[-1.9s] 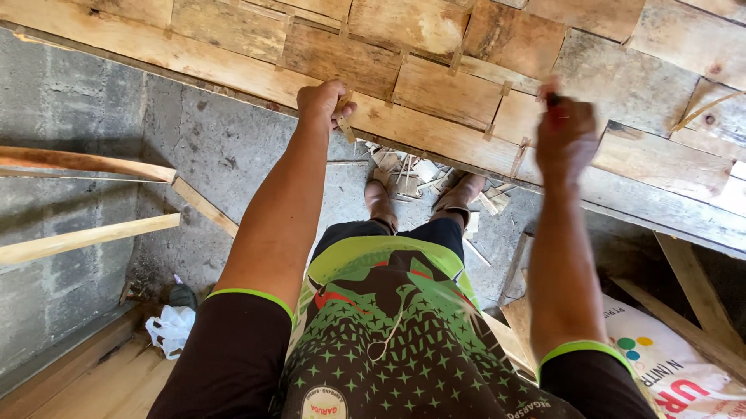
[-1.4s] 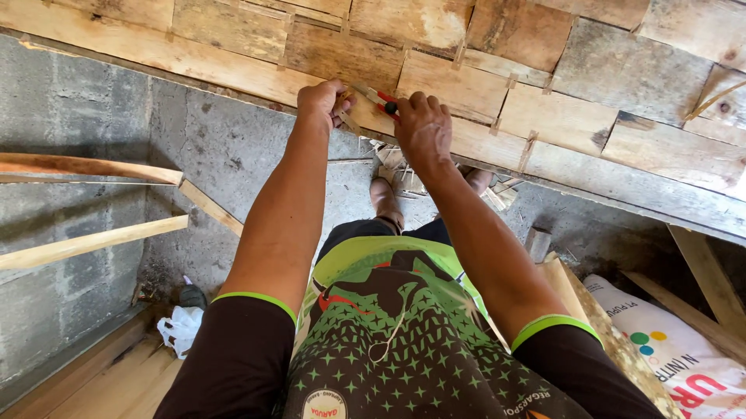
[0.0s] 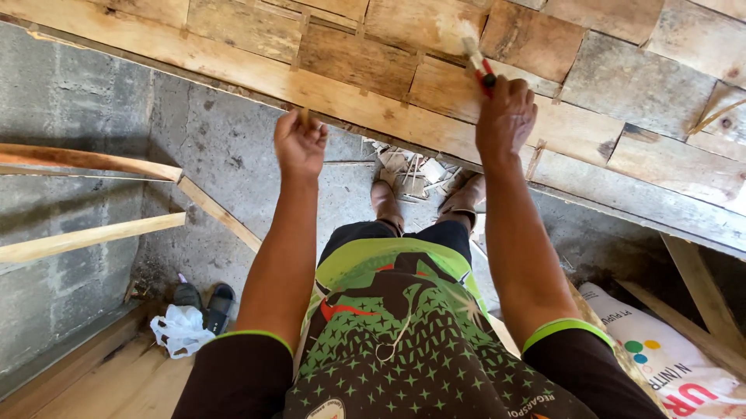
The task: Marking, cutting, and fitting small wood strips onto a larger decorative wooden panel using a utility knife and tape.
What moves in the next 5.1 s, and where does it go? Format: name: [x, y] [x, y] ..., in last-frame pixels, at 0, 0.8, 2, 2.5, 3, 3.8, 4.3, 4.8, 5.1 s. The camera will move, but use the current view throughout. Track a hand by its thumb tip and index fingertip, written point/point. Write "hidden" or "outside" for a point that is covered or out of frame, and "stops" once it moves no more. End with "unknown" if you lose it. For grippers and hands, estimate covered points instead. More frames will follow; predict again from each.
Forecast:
red utility knife: [484, 70] [486, 92] stops
strip of brown tape: [305, 119] [304, 185] [527, 196] [594, 214] [625, 214] [588, 181] [590, 182] [599, 183] [595, 178]
left hand: [292, 109]/[301, 115] [296, 182]/[301, 184] [523, 201]/[518, 200] [576, 189]/[569, 178] [606, 210]/[599, 203] [584, 177]/[580, 192] [585, 180]/[584, 197] [603, 181]/[596, 202] [600, 182]/[593, 203]
right hand: [486, 95]/[494, 86] [339, 127]/[358, 81] [537, 201]/[547, 181] [624, 225]/[646, 220] [660, 208]/[684, 197] [601, 173]/[614, 159] [600, 173]/[613, 159] [601, 176]/[630, 130] [594, 162]/[629, 133]

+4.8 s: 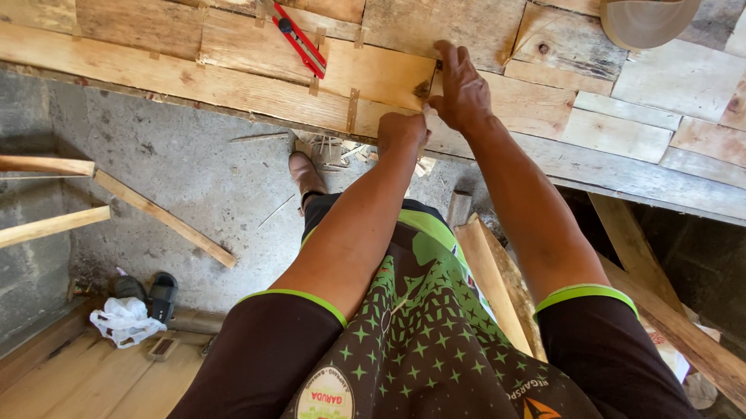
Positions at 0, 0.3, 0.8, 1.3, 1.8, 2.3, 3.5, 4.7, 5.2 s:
red utility knife: [294, 35] [294, 35] [294, 35] [294, 35] [320, 40] [456, 54] [475, 134] [515, 115] [515, 115]
strip of brown tape: [424, 111] [422, 107] [424, 107] [441, 109] [435, 110] [429, 111] [425, 119] [366, 129] [382, 126]
left hand: [427, 108]/[425, 132] [424, 109]/[422, 134] [427, 107]/[422, 132] [417, 109]/[416, 128] [412, 95]/[414, 109] [425, 112]/[426, 121] [419, 116]/[422, 120] [361, 116]/[363, 119] [379, 114]/[381, 116]
right hand: [431, 104]/[435, 47] [424, 90]/[447, 52] [427, 107]/[446, 52] [400, 61]/[404, 47] [348, 57]/[343, 20] [468, 84]/[457, 64] [474, 150]/[479, 126] [429, 106]/[447, 113] [422, 127]/[441, 114]

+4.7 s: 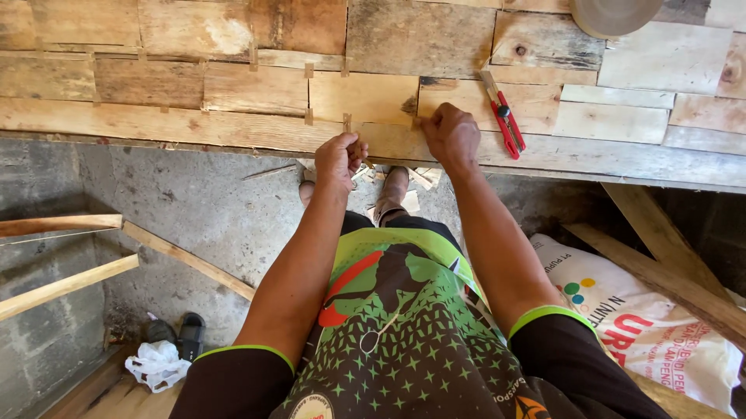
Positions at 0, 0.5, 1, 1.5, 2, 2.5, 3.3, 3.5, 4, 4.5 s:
strip of brown tape: [359, 144] [373, 139] [405, 120] [405, 121] [389, 130] [396, 122] [398, 118] [404, 111] [404, 93] [406, 92]
left hand: [353, 132]/[355, 136] [368, 128]/[371, 131] [393, 115]/[404, 121] [397, 110]/[409, 120] [375, 99]/[388, 97] [376, 94]/[379, 92] [355, 96]/[355, 94] [384, 84]/[392, 92] [406, 97]/[405, 104] [405, 101]/[405, 105]
right hand: [415, 116]/[433, 120] [411, 136]/[427, 121] [418, 114]/[414, 107] [415, 112]/[417, 110] [398, 141]/[395, 137] [405, 127]/[405, 122] [416, 113]/[418, 111] [417, 101]/[420, 99] [411, 83]/[409, 82] [414, 76]/[412, 77]

